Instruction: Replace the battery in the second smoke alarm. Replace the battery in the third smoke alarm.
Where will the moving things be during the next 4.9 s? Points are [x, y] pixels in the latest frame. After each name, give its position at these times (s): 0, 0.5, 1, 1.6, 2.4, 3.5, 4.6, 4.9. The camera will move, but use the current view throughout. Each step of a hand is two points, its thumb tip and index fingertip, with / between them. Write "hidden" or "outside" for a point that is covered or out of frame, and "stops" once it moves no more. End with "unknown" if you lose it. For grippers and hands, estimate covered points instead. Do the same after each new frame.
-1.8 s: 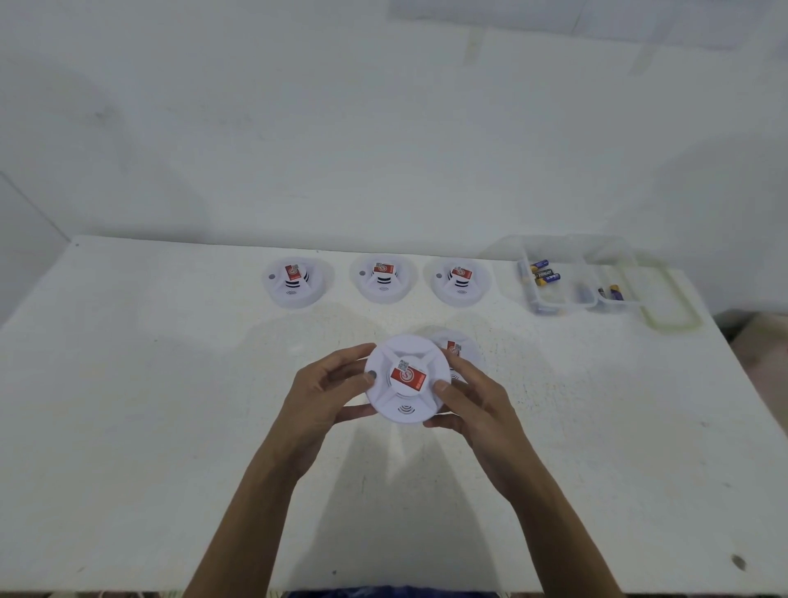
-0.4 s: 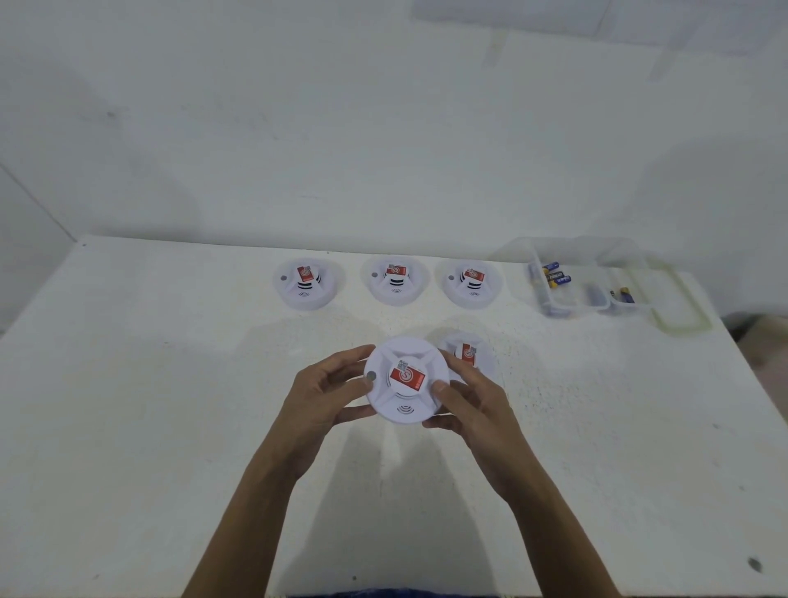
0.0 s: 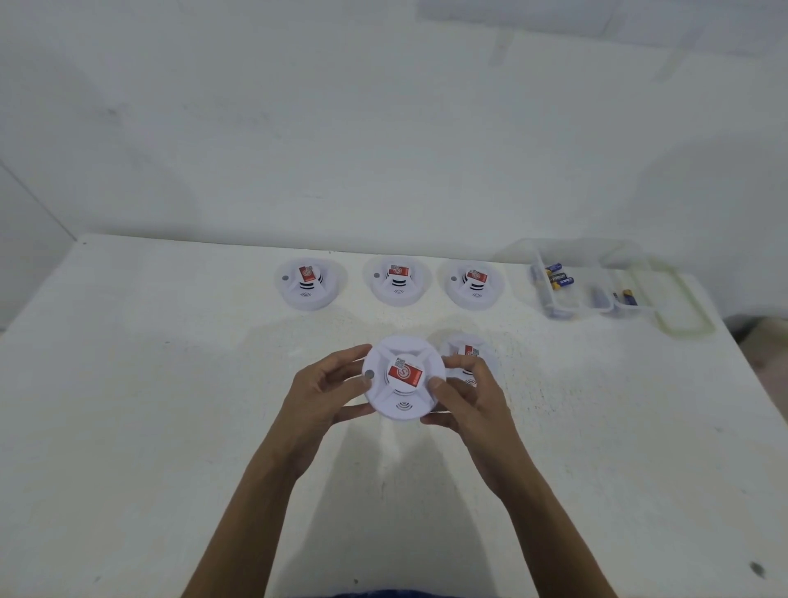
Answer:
white round smoke alarm: [404, 376] [395, 365] [382, 357] [377, 362] stops
white round smoke alarm: [474, 284] [474, 284] [474, 284] [474, 284] [474, 284] [545, 359] [540, 387] [545, 388]
white plastic mounting plate: hidden hidden hidden hidden hidden [555, 355] [562, 386] [563, 386]
left hand: [371, 377]/[374, 349] [365, 361]/[367, 347] [355, 354]/[356, 338] [346, 353]/[345, 340] [465, 282]/[453, 276] [506, 328]/[543, 325] [518, 349]/[529, 350] [530, 348]/[540, 350]
right hand: [432, 378]/[438, 363] [424, 366]/[431, 358] [409, 363]/[409, 350] [416, 364]/[415, 349] [493, 294]/[495, 287] [562, 362]/[571, 331] [538, 404]/[573, 354] [535, 407]/[575, 358]

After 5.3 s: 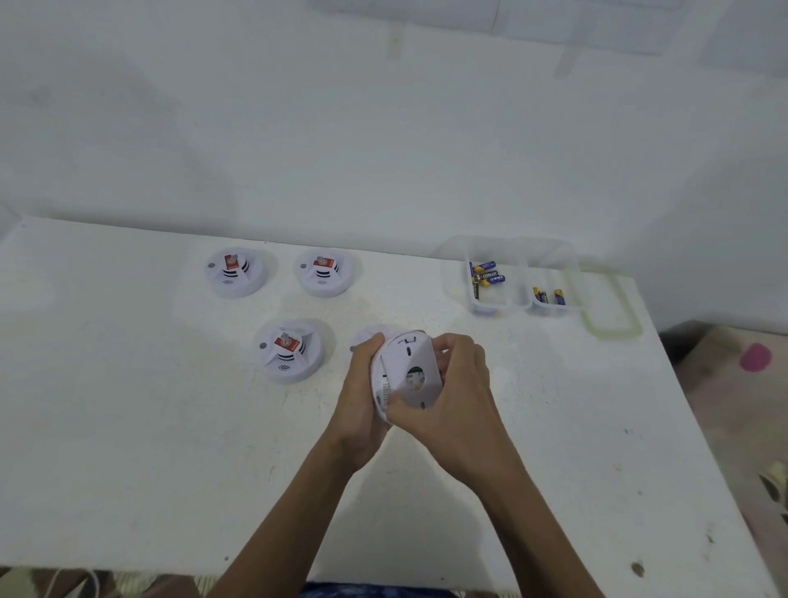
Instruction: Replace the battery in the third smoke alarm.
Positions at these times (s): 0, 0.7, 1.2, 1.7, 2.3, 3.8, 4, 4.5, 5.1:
white round smoke alarm: [404, 376] [375, 374] [366, 382] [371, 386] [373, 392] [370, 392] [382, 388] [443, 362] [482, 342]
white plastic mounting plate: [415, 375] [483, 391] [458, 420] hidden hidden [463, 440] stops
pair of black AA batteries: hidden [372, 353] [363, 359] [370, 364] [373, 371] [364, 372] [389, 359] [550, 286] [554, 293]
left hand: [388, 336]/[413, 343] [356, 336]/[403, 333] [349, 340]/[401, 339] [340, 350]/[392, 342] [344, 358]/[396, 350] [349, 351]/[382, 355] [356, 345]/[398, 345] [417, 323]/[470, 331] [472, 308]/[501, 314]
right hand: [387, 390]/[431, 338] [478, 385]/[492, 404] [442, 407]/[447, 416] [381, 380]/[392, 366] [399, 377]/[399, 364] [370, 375]/[347, 365] [377, 364]/[380, 350] [537, 291]/[526, 278] [552, 290]/[550, 284]

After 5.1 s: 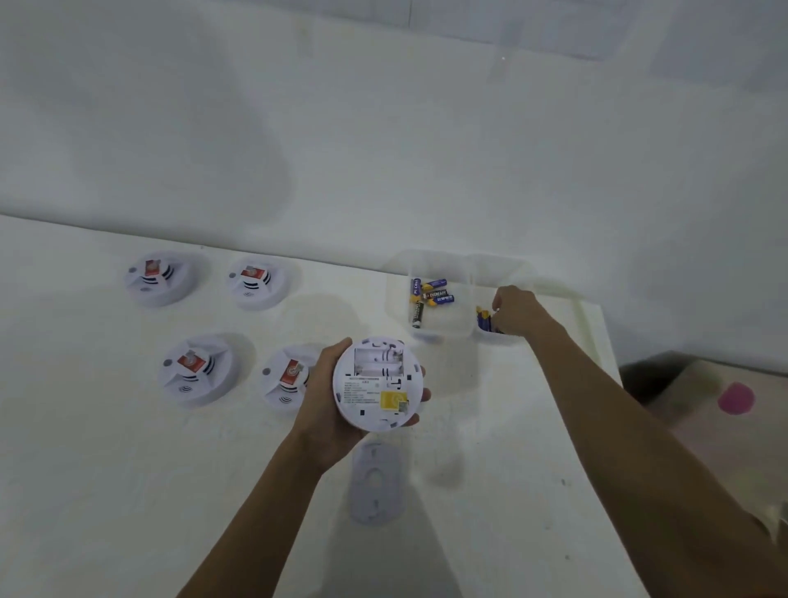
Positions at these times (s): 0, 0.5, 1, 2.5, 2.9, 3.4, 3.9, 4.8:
white round smoke alarm: [378, 383] [373, 380] [358, 382] [338, 384] [327, 385] [272, 400] [205, 412] [136, 419]
blue and yellow AA battery: hidden hidden hidden [429, 306] [442, 293] [287, 353] [212, 380] [141, 382]
blue and yellow AA battery: hidden hidden hidden [435, 302] [454, 293] [331, 371] [246, 406] [199, 420]
left hand: [361, 346]/[409, 350] [357, 345]/[401, 344] [340, 348]/[384, 346] [317, 351]/[364, 346] [309, 347]/[361, 348] [251, 357]/[292, 356] [186, 363]/[220, 372] [126, 368]/[142, 378]
right hand: [499, 316]/[500, 309] [474, 274]/[470, 268] [443, 303]/[440, 294] [432, 319]/[439, 311] [427, 301]/[425, 297] [300, 355]/[290, 322] [213, 378]/[192, 366] [167, 403]/[147, 381]

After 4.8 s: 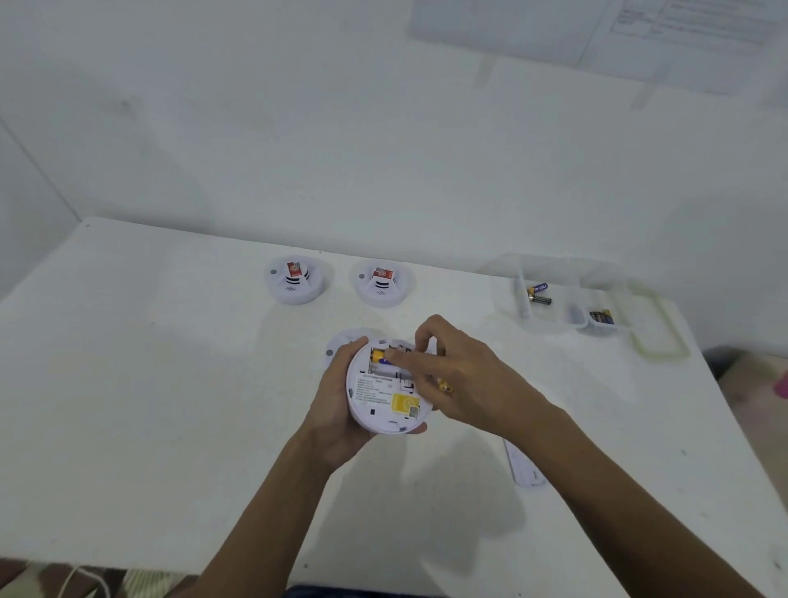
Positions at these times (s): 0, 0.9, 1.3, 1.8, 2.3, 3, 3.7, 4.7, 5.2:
white round smoke alarm: [389, 386] [383, 373] [379, 371] [373, 368] [366, 368] [376, 379] [382, 383] [390, 375] [389, 373]
white plastic mounting plate: [523, 461] [523, 461] [523, 461] [523, 461] [523, 461] [518, 437] [490, 386] [398, 368] [397, 366]
blue and yellow AA battery: [385, 356] [384, 348] [378, 345] [376, 342] [369, 340] [376, 354] [384, 358] hidden hidden
blue and yellow AA battery: [443, 386] [422, 335] [406, 346] [379, 355] [368, 354] [375, 366] [383, 371] hidden hidden
left hand: [365, 346]/[400, 350] [365, 341]/[395, 335] [353, 336]/[388, 337] [350, 351]/[379, 338] [343, 352]/[378, 340] [356, 341]/[406, 349] [369, 345]/[407, 349] [362, 345]/[406, 341] [356, 341]/[405, 335]
right hand: [411, 373]/[390, 355] [415, 335]/[423, 320] [415, 347]/[417, 332] [399, 358]/[405, 348] [381, 363]/[390, 343] [503, 437]/[521, 445] [468, 396]/[497, 405] [366, 381]/[397, 355] [362, 384]/[396, 357]

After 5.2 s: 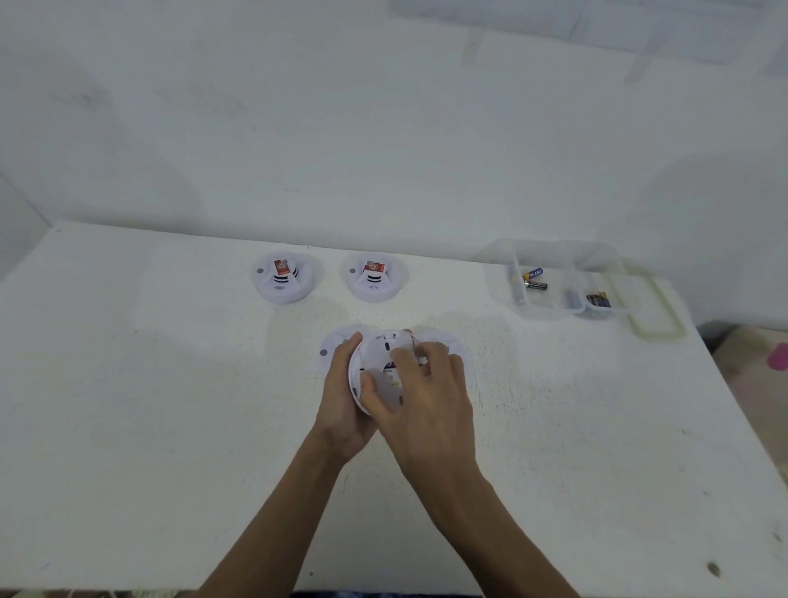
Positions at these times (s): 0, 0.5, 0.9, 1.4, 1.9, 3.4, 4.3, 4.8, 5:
white round smoke alarm: [387, 374] [384, 370] [382, 367] [373, 365] [372, 353] [396, 363] stops
white plastic mounting plate: [394, 366] [389, 365] [386, 361] [375, 359] hidden hidden hidden hidden hidden
left hand: [350, 342]/[401, 335] [351, 347]/[390, 337] [353, 342]/[393, 338] [339, 339]/[381, 330] [354, 316]/[375, 318] [357, 356]/[368, 332] stops
right hand: [358, 386]/[392, 356] [352, 385]/[381, 356] [359, 352]/[393, 330] [349, 352]/[379, 335] [351, 378]/[381, 332] [425, 375]/[421, 334] [427, 375]/[422, 337] [426, 369]/[425, 337] [424, 369]/[423, 337]

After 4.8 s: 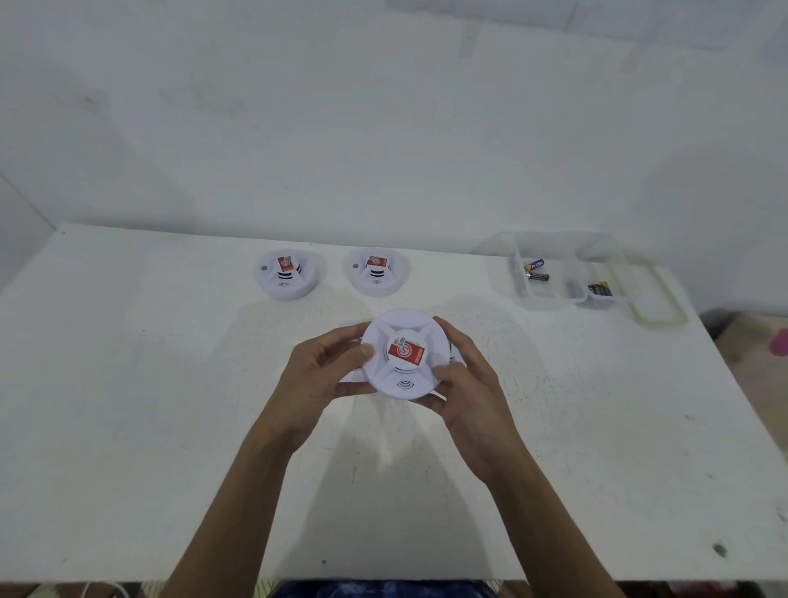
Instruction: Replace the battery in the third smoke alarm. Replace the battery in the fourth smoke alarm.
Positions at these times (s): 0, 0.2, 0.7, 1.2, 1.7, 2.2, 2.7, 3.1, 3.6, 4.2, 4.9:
white round smoke alarm: [405, 354] [404, 353] [404, 351] [403, 349] [404, 350] [406, 350] [431, 337] [468, 279] [471, 272] stops
left hand: [366, 347]/[380, 327] [366, 348]/[378, 326] [365, 346]/[377, 326] [367, 347]/[380, 325] [367, 349]/[384, 325] [370, 349]/[387, 325] [395, 335]/[398, 315] [440, 277]/[436, 268] [441, 277]/[440, 263] [404, 265]/[413, 258] [365, 266]/[365, 274]
right hand: [432, 358]/[430, 327] [430, 358]/[428, 327] [430, 358]/[428, 327] [427, 350]/[426, 328] [430, 354]/[427, 327] [429, 348]/[426, 332] [447, 346]/[459, 328] [480, 295]/[487, 276] [491, 294]/[483, 293] [465, 278]/[466, 263] [401, 275]/[402, 263]

